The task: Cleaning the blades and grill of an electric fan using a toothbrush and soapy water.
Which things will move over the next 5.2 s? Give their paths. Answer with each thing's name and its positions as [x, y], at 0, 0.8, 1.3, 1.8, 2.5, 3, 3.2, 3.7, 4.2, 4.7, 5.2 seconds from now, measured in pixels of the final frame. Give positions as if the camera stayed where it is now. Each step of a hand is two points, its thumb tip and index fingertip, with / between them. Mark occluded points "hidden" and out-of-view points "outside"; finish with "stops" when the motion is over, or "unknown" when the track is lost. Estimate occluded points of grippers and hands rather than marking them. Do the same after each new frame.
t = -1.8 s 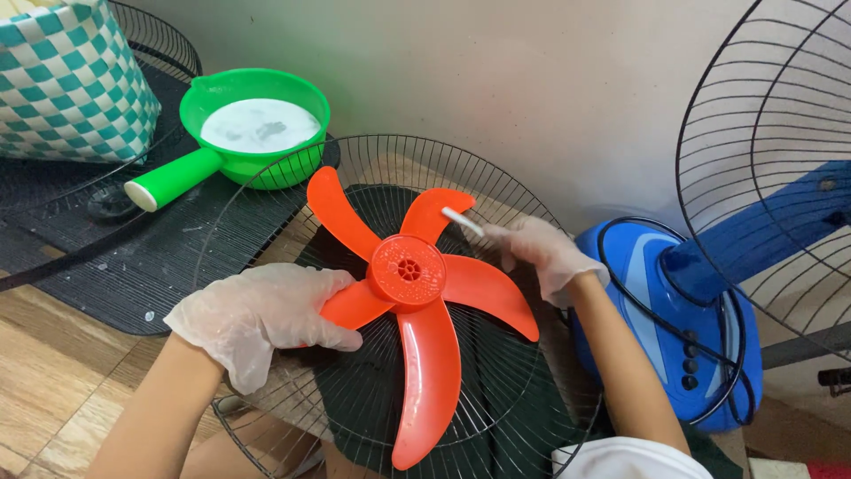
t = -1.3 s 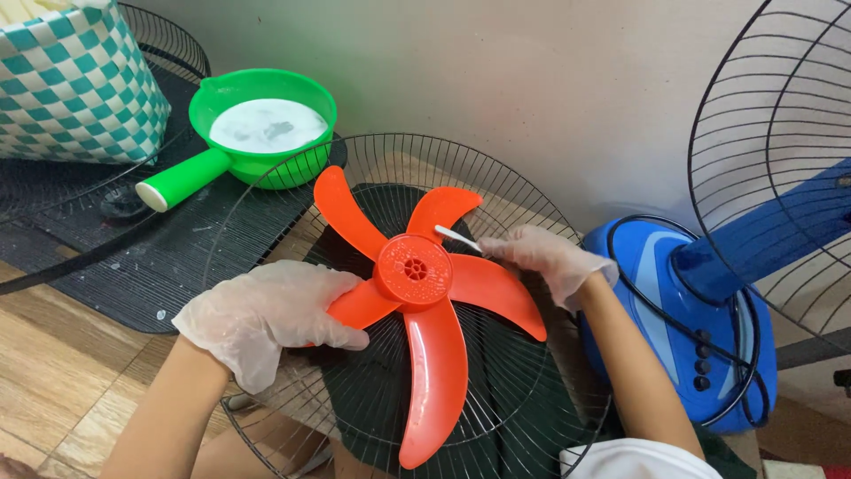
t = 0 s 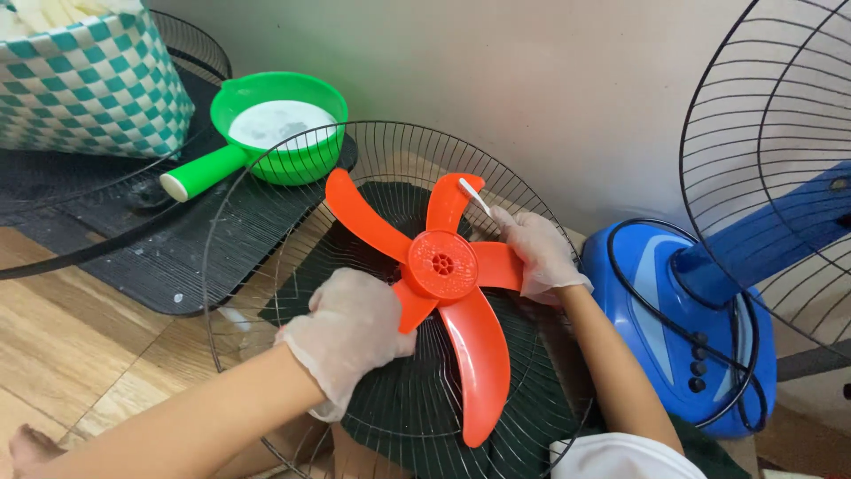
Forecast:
orange five-blade fan propeller: [441, 266] [444, 286] [439, 286] [440, 282] [439, 279] [408, 256] [404, 271] [411, 274] [426, 282] [425, 291] [425, 291]
white toothbrush: [479, 200] [517, 164] [510, 165] [507, 169] [504, 180] [514, 174] [513, 173] [507, 183] [504, 180] [426, 169] [277, 140]
left hand: [407, 344]/[371, 323] [433, 351]/[383, 315] [403, 309]/[399, 262] [400, 303]/[410, 273] [402, 301]/[395, 269] [390, 296]/[366, 276] [396, 311]/[365, 295] [401, 316]/[371, 306] [420, 327]/[380, 309] [250, 334]/[259, 303] [189, 251]/[178, 231]
right hand: [495, 210]/[510, 242] [538, 174]/[540, 212] [532, 177]/[535, 214] [528, 178]/[533, 220] [527, 186]/[535, 222] [537, 183]/[543, 221] [536, 182]/[542, 223] [530, 190]/[536, 228] [527, 187]/[535, 225] [451, 169]/[481, 196] [291, 127]/[304, 116]

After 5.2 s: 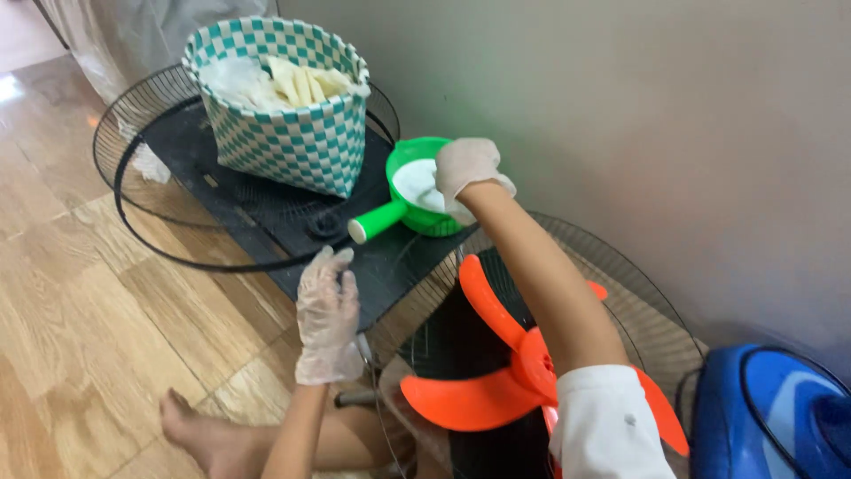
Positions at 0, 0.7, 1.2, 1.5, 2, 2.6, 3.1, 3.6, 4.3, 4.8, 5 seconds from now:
white toothbrush: [428, 192] [426, 177] [463, 188] [479, 187] [602, 281] [577, 315] [569, 320] [583, 298] [572, 327] [585, 318] [597, 309]
left hand: [348, 275]/[345, 257] [362, 280]/[337, 246] [361, 282]/[339, 244] [354, 281]/[337, 245] [491, 256]/[507, 222] [543, 398]/[564, 375] [543, 394]/[566, 305] [535, 389]/[569, 297] [530, 389]/[584, 275] [527, 384]/[582, 268] [526, 383]/[582, 269]
right hand: [443, 184]/[455, 176] [437, 165]/[449, 166] [482, 184]/[506, 197] [496, 183]/[520, 204] [626, 289]/[643, 326] [609, 325]/[623, 354] [600, 321]/[608, 347] [597, 315]/[606, 347] [604, 322]/[618, 351] [621, 320]/[632, 351] [623, 316]/[634, 344]

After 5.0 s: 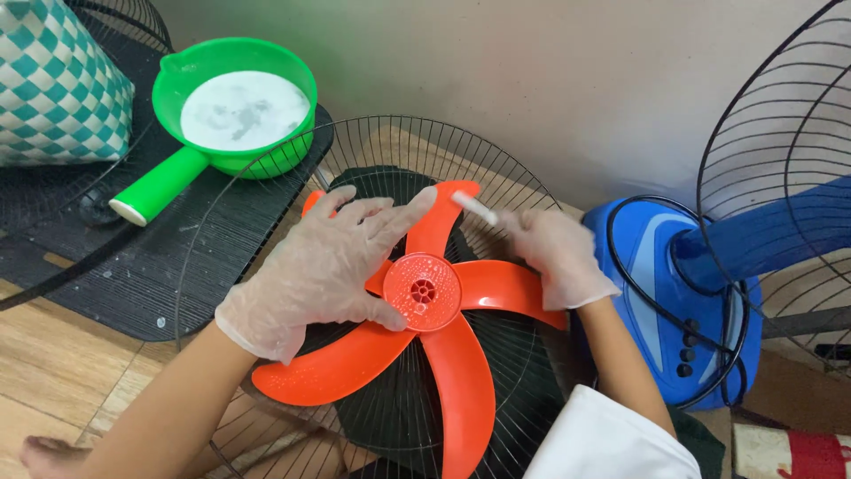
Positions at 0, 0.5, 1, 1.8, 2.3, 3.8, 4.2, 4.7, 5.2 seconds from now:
orange five-blade fan propeller: [423, 293] [422, 295] [423, 301] [424, 309] [431, 312] [417, 315] stops
white toothbrush: [479, 209] [476, 200] [463, 214] [458, 255] [464, 227] [451, 233] [458, 226] [456, 232] [455, 243]
left hand: [397, 333]/[426, 184] [398, 329]/[411, 179] [386, 320]/[410, 185] [377, 312]/[418, 240] [386, 321]/[438, 249] [386, 336]/[437, 268] [388, 341]/[439, 273] [389, 338]/[443, 276] [392, 338]/[445, 269]
right hand: [504, 210]/[522, 234] [497, 215]/[510, 233] [484, 222]/[496, 241] [485, 240]/[498, 253] [484, 230]/[502, 248] [470, 238]/[481, 252] [480, 226]/[498, 246] [478, 237]/[492, 248] [480, 240]/[492, 249]

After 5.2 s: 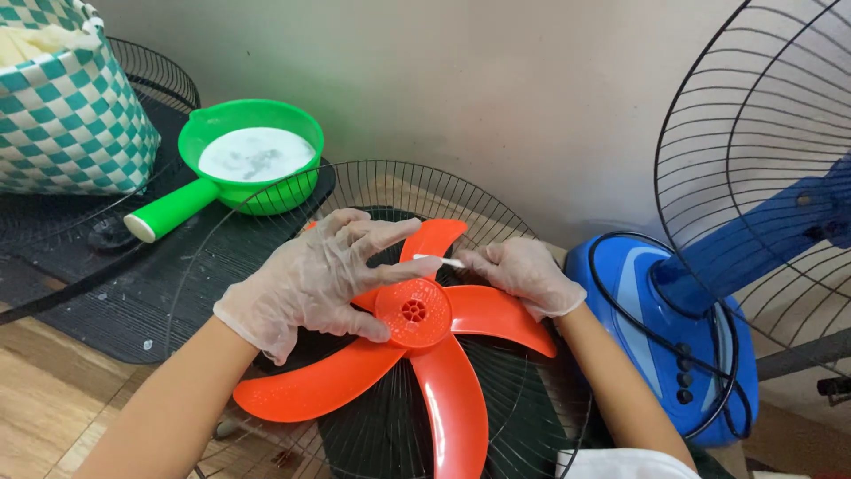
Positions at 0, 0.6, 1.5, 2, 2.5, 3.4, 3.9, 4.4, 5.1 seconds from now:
orange five-blade fan propeller: [414, 313] [415, 311] [409, 307] [409, 310] [410, 308] [411, 310] [422, 309] [429, 307] [388, 304]
white toothbrush: [444, 261] [442, 258] [451, 271] [441, 260] [458, 230] [451, 239] stops
left hand: [384, 335]/[433, 264] [378, 335]/[401, 250] [375, 339]/[401, 235] [381, 337]/[405, 225] [377, 335]/[413, 233] [400, 352]/[443, 257] [413, 345]/[418, 282] [436, 341]/[411, 285] [331, 311]/[354, 249]
right hand: [467, 255]/[479, 267] [469, 257]/[477, 264] [468, 262]/[482, 279] [460, 248]/[472, 261] [472, 240]/[488, 256] [474, 241]/[498, 259] [473, 242]/[491, 257] [472, 244]/[488, 259] [476, 233]/[492, 251]

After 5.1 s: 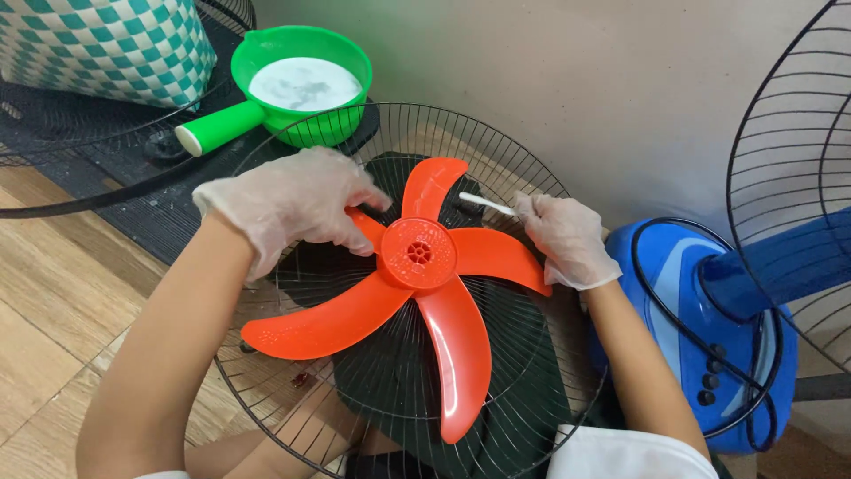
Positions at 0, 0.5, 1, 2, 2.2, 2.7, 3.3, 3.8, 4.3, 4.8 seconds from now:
orange five-blade fan propeller: [419, 254] [419, 255] [427, 252] [438, 265] [438, 267] [442, 249] [441, 253] [442, 266] [436, 257] [432, 259]
white toothbrush: [491, 205] [489, 209] [502, 182] [500, 187] [500, 187] [513, 169] [499, 176] [459, 190] [469, 215] [476, 187]
left hand: [362, 251]/[392, 194] [364, 257]/[365, 230] [383, 281]/[350, 256] [415, 299]/[382, 301] [418, 295]/[380, 303] [426, 289]/[380, 297] [422, 211]/[434, 199] [432, 247]/[383, 226] [417, 296]/[380, 246] [415, 286]/[382, 229]
right hand: [518, 198]/[531, 221] [514, 203]/[531, 224] [528, 187]/[541, 210] [524, 196]/[536, 215] [523, 195]/[536, 213] [541, 179]/[549, 199] [522, 183]/[529, 206] [483, 194]/[484, 211] [495, 207]/[502, 223] [499, 192]/[516, 207]

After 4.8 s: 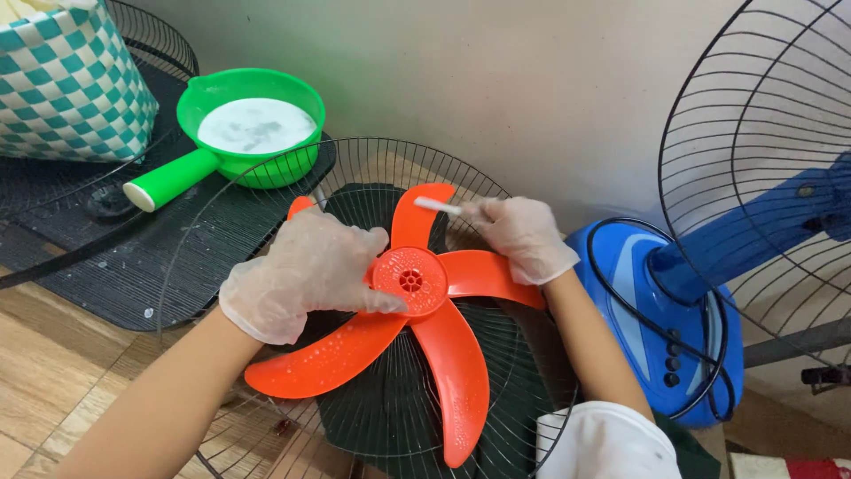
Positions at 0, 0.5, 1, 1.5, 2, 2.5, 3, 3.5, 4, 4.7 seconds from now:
white toothbrush: [443, 208] [430, 205] [432, 198] [433, 200] [446, 193] [432, 201] [428, 195] [419, 201] [426, 218] [450, 194]
left hand: [396, 310]/[358, 259] [391, 324]/[372, 232] [393, 327]/[368, 242] [395, 330]/[357, 259] [395, 330]/[357, 259] [402, 323]/[369, 242] [400, 322]/[359, 255] [400, 325]/[368, 241] [401, 323]/[366, 240] [399, 321]/[369, 233]
right hand: [464, 211]/[482, 222] [454, 211]/[476, 226] [459, 202]/[473, 216] [461, 208]/[473, 223] [461, 200]/[478, 220] [458, 201]/[476, 218] [447, 208]/[462, 218] [440, 213]/[455, 229] [453, 209]/[470, 229] [480, 187]/[493, 209]

